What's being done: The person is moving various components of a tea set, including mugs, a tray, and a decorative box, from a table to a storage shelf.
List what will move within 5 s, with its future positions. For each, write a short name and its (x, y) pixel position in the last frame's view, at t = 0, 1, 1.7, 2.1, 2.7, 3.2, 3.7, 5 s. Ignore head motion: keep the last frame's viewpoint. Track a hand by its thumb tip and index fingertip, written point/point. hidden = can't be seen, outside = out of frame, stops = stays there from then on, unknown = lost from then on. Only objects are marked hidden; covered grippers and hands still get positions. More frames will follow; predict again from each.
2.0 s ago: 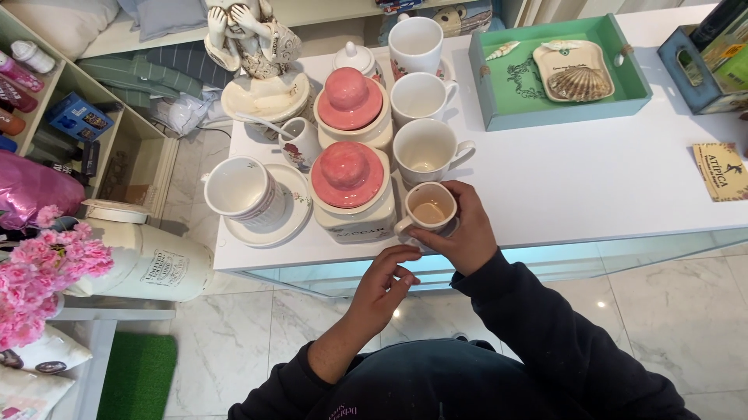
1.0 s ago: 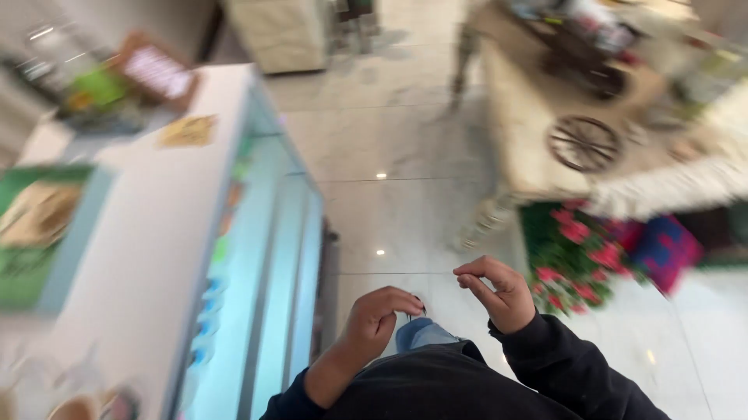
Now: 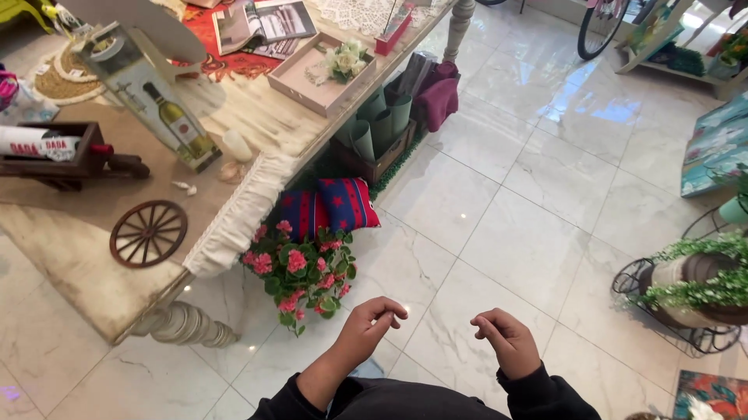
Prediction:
gray box of leaf-print coasters: hidden outside outside outside outside outside (414, 2) (457, 2)
left hand: (390, 314)/(406, 316) (345, 74)/(352, 73) (420, 1)/(426, 3) outside outside outside outside outside
right hand: (481, 319)/(473, 327) (412, 70)/(405, 74) outside outside outside outside outside outside

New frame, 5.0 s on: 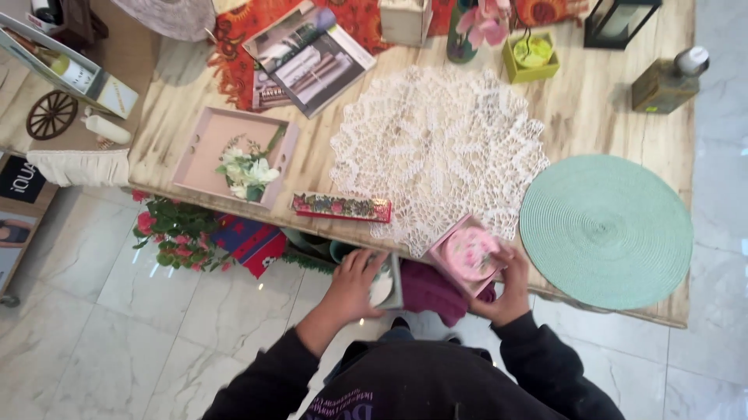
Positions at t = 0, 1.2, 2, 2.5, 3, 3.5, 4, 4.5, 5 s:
white flower bouquet: (248, 171) (248, 171) (248, 171) (248, 171) (248, 171) (249, 180) (252, 186) (253, 185) (230, 170)
gray box of leaf-print coasters: (381, 281) (146, 315) (142, 204) (147, 174) (161, 149) (230, 127) (254, 140) (251, 139) (246, 136)
pink box of floral coasters: (470, 254) (222, 241) (207, 130) stops
left hand: (382, 313)/(385, 254) (144, 347)/(123, 293) (135, 225)/(127, 178) (134, 193)/(140, 147) (147, 169)/(154, 123) (213, 145)/(230, 109) (238, 156)/(256, 124) (235, 155)/(250, 123) (174, 175)/(186, 154)
right hand: (459, 299)/(493, 255) (226, 278)/(242, 226) (210, 151)/(217, 115) (215, 151)/(217, 117) (231, 155)/(242, 126) (251, 193)/(256, 172) (247, 193)/(255, 172) (241, 193)/(244, 166) (202, 170)/(202, 160)

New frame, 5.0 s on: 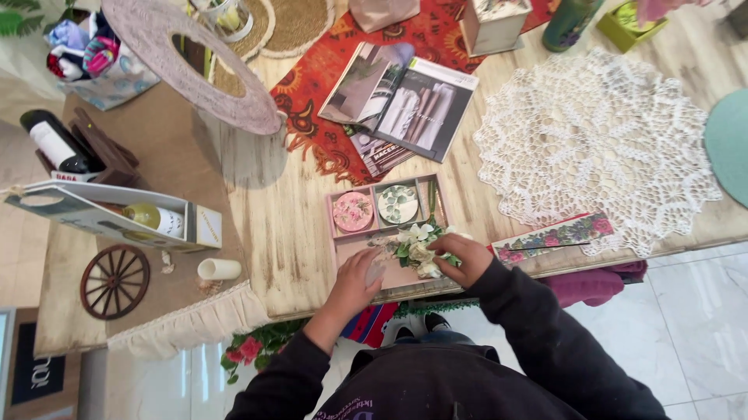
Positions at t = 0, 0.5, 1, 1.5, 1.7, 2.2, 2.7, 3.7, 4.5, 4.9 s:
white flower bouquet: (421, 246) (435, 241) stops
yellow box of floral coasters: (631, 26) (631, 26) (631, 26) (631, 26) (631, 26) (631, 26) (631, 26) (670, 69) outside outside
left hand: (380, 280)/(381, 251) (455, 304)/(469, 297) (658, 322)/(682, 327) outside (746, 260)/outside outside (746, 51)/(747, 44) (727, 64)/(691, 68) outside/(728, 247) outside
right hand: (434, 260)/(428, 248) (503, 299)/(497, 297) outside outside outside (743, 85)/(735, 85) (664, 41)/(661, 20) (716, 68)/(715, 60) outside outside/(697, 404)

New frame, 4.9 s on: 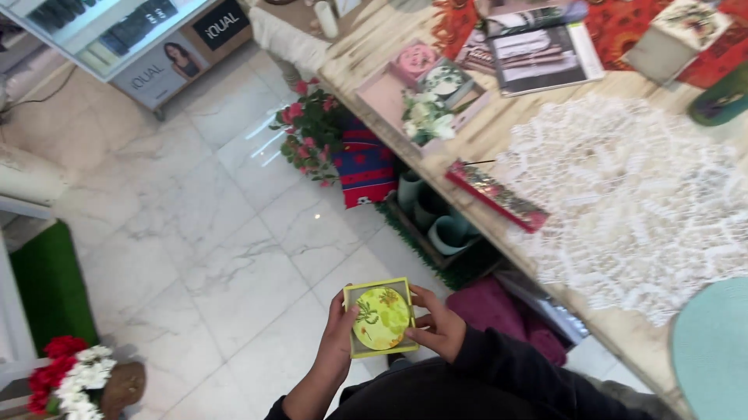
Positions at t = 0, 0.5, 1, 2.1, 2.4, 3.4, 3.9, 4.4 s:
pink wooden tray: (422, 97) (422, 97) (422, 97) (422, 97) (422, 97) (420, 100) (416, 93) (352, 85)
white flower bouquet: (427, 117) (427, 117) (427, 117) (427, 117) (427, 117) (425, 125) (419, 119) (368, 112)
gray box of leaf-print coasters: (445, 81) (445, 81) (445, 81) (445, 81) (445, 81) (444, 89) (438, 82) (377, 64)
pink box of floral coasters: (416, 60) (416, 60) (416, 60) (416, 60) (416, 60) (416, 60) (409, 52) (336, 42)
yellow box of floral coasters: (380, 317) (314, 235) (349, 128) (391, 89) (389, 86) (390, 105) (385, 101) (325, 102)
left hand: (355, 306)/(352, 290) (281, 220)/(290, 214) (325, 102)/(323, 107) (368, 71)/(375, 69) (364, 64)/(372, 63) (382, 68)/(391, 61) (372, 60)/(382, 57) (295, 53)/(305, 49)
right hand: (407, 331)/(411, 284) (333, 261)/(342, 213) (353, 142)/(370, 119) (383, 107)/(404, 98) (381, 100)/(405, 95) (453, 134)/(465, 140) (460, 122)/(466, 131) (404, 123)/(414, 117)

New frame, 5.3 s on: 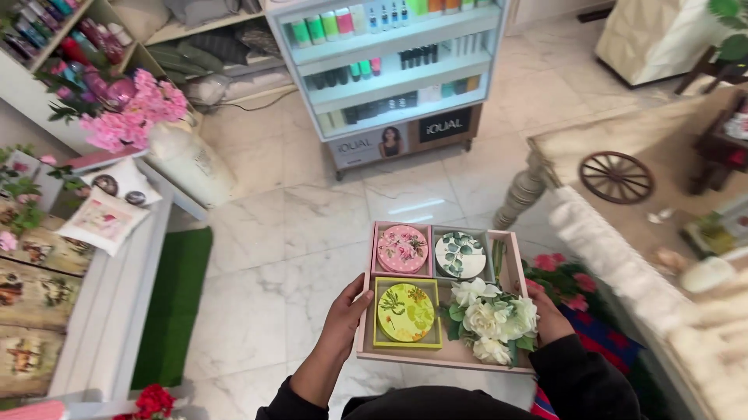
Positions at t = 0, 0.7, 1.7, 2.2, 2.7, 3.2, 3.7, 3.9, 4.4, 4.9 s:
pink wooden tray: (444, 295) (411, 132) outside outside outside outside outside outside outside outside
white flower bouquet: (491, 318) (438, 138) outside outside outside outside outside outside outside outside
gray box of leaf-print coasters: (460, 254) (423, 104) outside outside outside outside outside outside outside outside
pink box of floral coasters: (402, 250) (382, 113) outside outside outside outside outside outside outside outside
yellow box of floral coasters: (407, 312) (382, 147) outside outside outside outside outside outside outside outside
left hand: (370, 292)/(369, 272) (350, 119)/(350, 116) outside outside outside outside outside outside outside outside
right hand: (519, 301)/(514, 284) (474, 145)/(475, 138) outside outside outside outside outside outside outside outside

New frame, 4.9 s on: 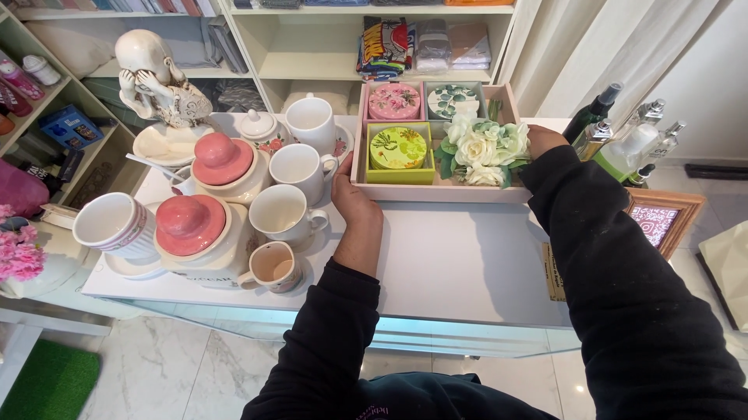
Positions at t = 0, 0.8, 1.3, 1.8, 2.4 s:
left hand: (348, 172)/(348, 151) (344, 182)/(345, 159) (347, 186)/(345, 168) (350, 187)/(355, 178) (364, 183)/(359, 185)
right hand: (514, 149)/(516, 133) (522, 146)/(518, 140) (525, 139)/(524, 132) (531, 135)/(529, 130) (536, 136)/(535, 132)

